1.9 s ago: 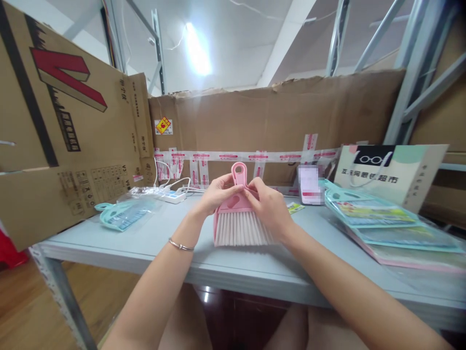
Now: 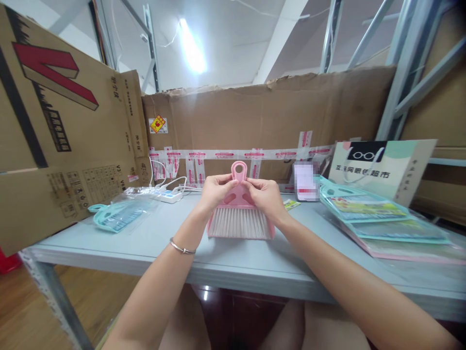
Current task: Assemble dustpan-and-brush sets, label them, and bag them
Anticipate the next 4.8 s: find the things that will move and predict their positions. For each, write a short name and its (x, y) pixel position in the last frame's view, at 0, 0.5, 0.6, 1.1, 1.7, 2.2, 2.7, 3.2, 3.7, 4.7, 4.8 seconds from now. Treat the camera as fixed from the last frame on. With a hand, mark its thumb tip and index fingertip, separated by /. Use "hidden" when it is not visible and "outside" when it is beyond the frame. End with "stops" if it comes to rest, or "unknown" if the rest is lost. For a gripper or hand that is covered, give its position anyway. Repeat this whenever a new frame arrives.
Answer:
pink dustpan: (240, 208) (241, 207) (241, 207) (241, 207) (239, 206) (241, 207) (241, 207) (247, 209) (250, 212) (246, 211) (246, 210)
pink brush with white bristles: (239, 207) (240, 207) (240, 207) (241, 208) (241, 209) (241, 207) (241, 207) (245, 210) stops
left hand: (244, 181)/(243, 179) (244, 182)/(243, 178) (243, 182)/(243, 178) (243, 182)/(243, 179) (242, 181)/(243, 178) (245, 181)/(244, 178) (244, 181)/(244, 178) (240, 185)/(241, 178) (244, 188)/(237, 195) stops
right hand: (240, 182)/(236, 180) (239, 183)/(236, 179) (240, 183)/(236, 180) (239, 182)/(237, 181) (238, 180)/(235, 180) (237, 179)/(238, 189) (237, 178)/(237, 188) (238, 182)/(236, 182) (240, 181)/(248, 192) stops

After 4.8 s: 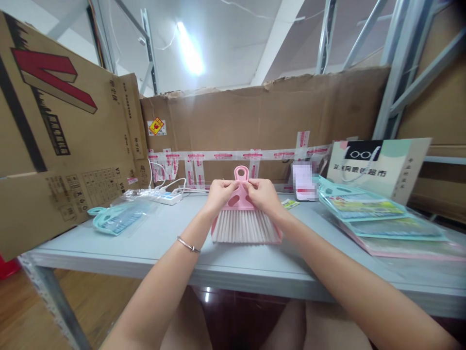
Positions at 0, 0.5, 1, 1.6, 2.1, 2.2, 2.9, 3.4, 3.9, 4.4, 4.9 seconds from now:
pink dustpan: (245, 211) (245, 210) (244, 211) (246, 210) (247, 210) (248, 210) (246, 212) (243, 214) (234, 215) (232, 211) (235, 200)
pink brush with white bristles: (244, 211) (244, 210) (244, 211) (245, 210) (247, 209) (247, 209) (246, 211) (242, 212) (233, 213) (232, 209) (234, 198)
yellow-green label card: (289, 204) (289, 204) (289, 204) (289, 204) (289, 204) (289, 204) (289, 204) (289, 204) (278, 208) (237, 215) (240, 200)
left hand: (242, 182)/(236, 195) (241, 182)/(232, 194) (240, 182)/(234, 194) (247, 183)/(244, 188) (246, 182)/(241, 191) (247, 182)/(243, 191) (242, 186)/(245, 188) (235, 191)/(239, 193) (223, 197)/(220, 199) (225, 199)/(223, 197) unknown
right hand: (244, 183)/(245, 193) (245, 184)/(249, 194) (245, 184)/(247, 193) (248, 183)/(247, 193) (249, 183)/(247, 192) (249, 184)/(247, 192) (251, 179)/(245, 186) (259, 178)/(254, 177) (275, 214)/(283, 213) (239, 215)/(238, 204) (244, 205)/(256, 188)

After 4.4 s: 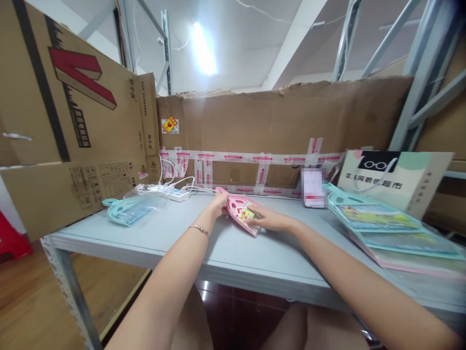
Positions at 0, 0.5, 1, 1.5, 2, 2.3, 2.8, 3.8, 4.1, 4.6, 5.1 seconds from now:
pink dustpan: (240, 211) (243, 201) (249, 198) (256, 187) (271, 178) (271, 179) (264, 183) (250, 205) (246, 202) (241, 202) (242, 192)
pink brush with white bristles: (240, 209) (242, 199) (248, 197) (256, 185) (271, 176) (271, 177) (265, 181) (250, 204) (246, 200) (241, 199) (241, 190)
yellow-green label card: (247, 215) (250, 201) (256, 196) (269, 184) (287, 175) (286, 176) (281, 178) (260, 198) (257, 198) (252, 197) (264, 192)
clear plastic bag: (149, 198) (149, 198) (145, 196) (205, 188) (221, 176) (221, 176) (233, 205) (216, 189) (226, 186) (225, 192) (234, 186)
right hand: (247, 216)/(246, 205) (252, 206)/(264, 190) (255, 202)/(256, 197) (266, 192)/(264, 187) (279, 183)/(274, 176) (279, 184)/(274, 178) (276, 187)/(272, 181) (260, 205)/(256, 200) (256, 205)/(254, 198) (249, 206)/(247, 199) (252, 199)/(254, 191)

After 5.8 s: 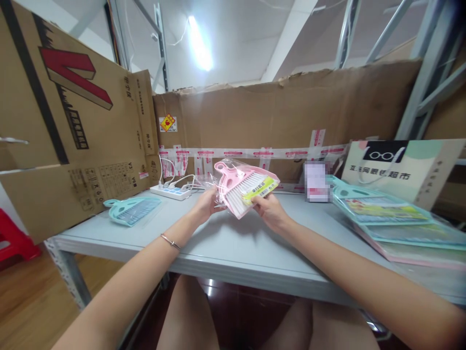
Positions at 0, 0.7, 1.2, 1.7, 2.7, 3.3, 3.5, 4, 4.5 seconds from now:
pink dustpan: (242, 188) (242, 189) (244, 187) (239, 195) (238, 204) (239, 202) (240, 202) (241, 206) (241, 208)
pink brush with white bristles: (241, 186) (241, 187) (242, 185) (238, 193) (238, 201) (239, 199) (240, 200) (241, 204) (241, 206)
yellow-green label card: (258, 191) (244, 197) (250, 195) (242, 201) (240, 198) (244, 196) (245, 195) (243, 203) (243, 206)
clear plastic bag: (234, 183) (235, 183) (238, 180) (236, 187) (238, 202) (239, 203) (240, 203) (241, 208) (241, 211)
left hand: (218, 184)/(226, 189) (232, 191)/(227, 187) (233, 194)/(232, 187) (232, 202)/(230, 188) (231, 200)/(233, 200) (231, 202)/(224, 193) (228, 216)/(227, 203) (226, 211)/(223, 216) (226, 219)/(217, 209)
right hand: (250, 198)/(251, 188) (245, 200)/(255, 185) (248, 196)/(258, 188) (254, 192)/(255, 186) (254, 199)/(254, 198) (258, 200)/(258, 201) (254, 199)/(255, 200) (261, 227)/(256, 217) (263, 223)/(269, 217)

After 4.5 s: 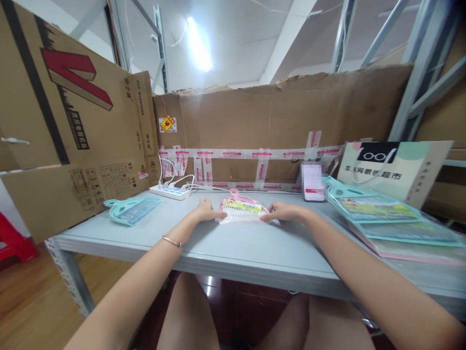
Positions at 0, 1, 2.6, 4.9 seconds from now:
pink dustpan: (241, 207) (233, 199) (287, 174) (212, 196)
pink brush with white bristles: (240, 205) (232, 196) (286, 172) (237, 209)
yellow-green label card: (242, 206) (234, 196) (268, 212) (268, 212)
clear plastic bag: (241, 210) (234, 203) (173, 183) (168, 200)
teal dustpan: (372, 206) (372, 206) (372, 206) (360, 207)
teal brush: (362, 200) (362, 200) (362, 200) (351, 199)
yellow-green label card: (376, 207) (376, 207) (376, 207) (360, 205)
clear plastic bag: (379, 209) (379, 209) (379, 209) (362, 209)
left hand: (226, 218)/(218, 209) (227, 201)/(225, 201) (194, 184)/(190, 184) (208, 198)/(214, 198)
right hand: (262, 222)/(268, 216) (254, 197)/(253, 191) (298, 174)/(309, 178) (342, 206)/(360, 200)

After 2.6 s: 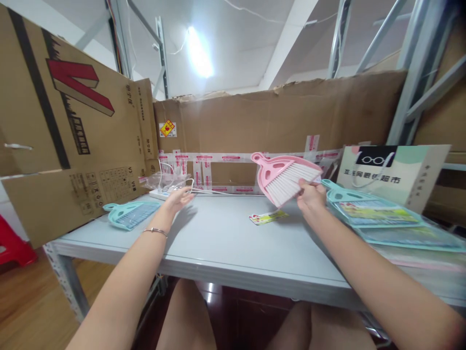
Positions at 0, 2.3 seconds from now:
pink dustpan: (284, 178) (210, 200)
pink brush with white bristles: (283, 176) (235, 213)
clear plastic bag: (171, 187) (165, 205)
teal dustpan: (370, 211) (358, 211)
teal brush: (360, 205) (348, 202)
yellow-green label card: (374, 213) (358, 209)
clear plastic bag: (377, 214) (359, 213)
left hand: (192, 188)/(189, 188) (207, 202)/(212, 202)
right hand: (295, 178)/(306, 181) (341, 210)/(358, 203)

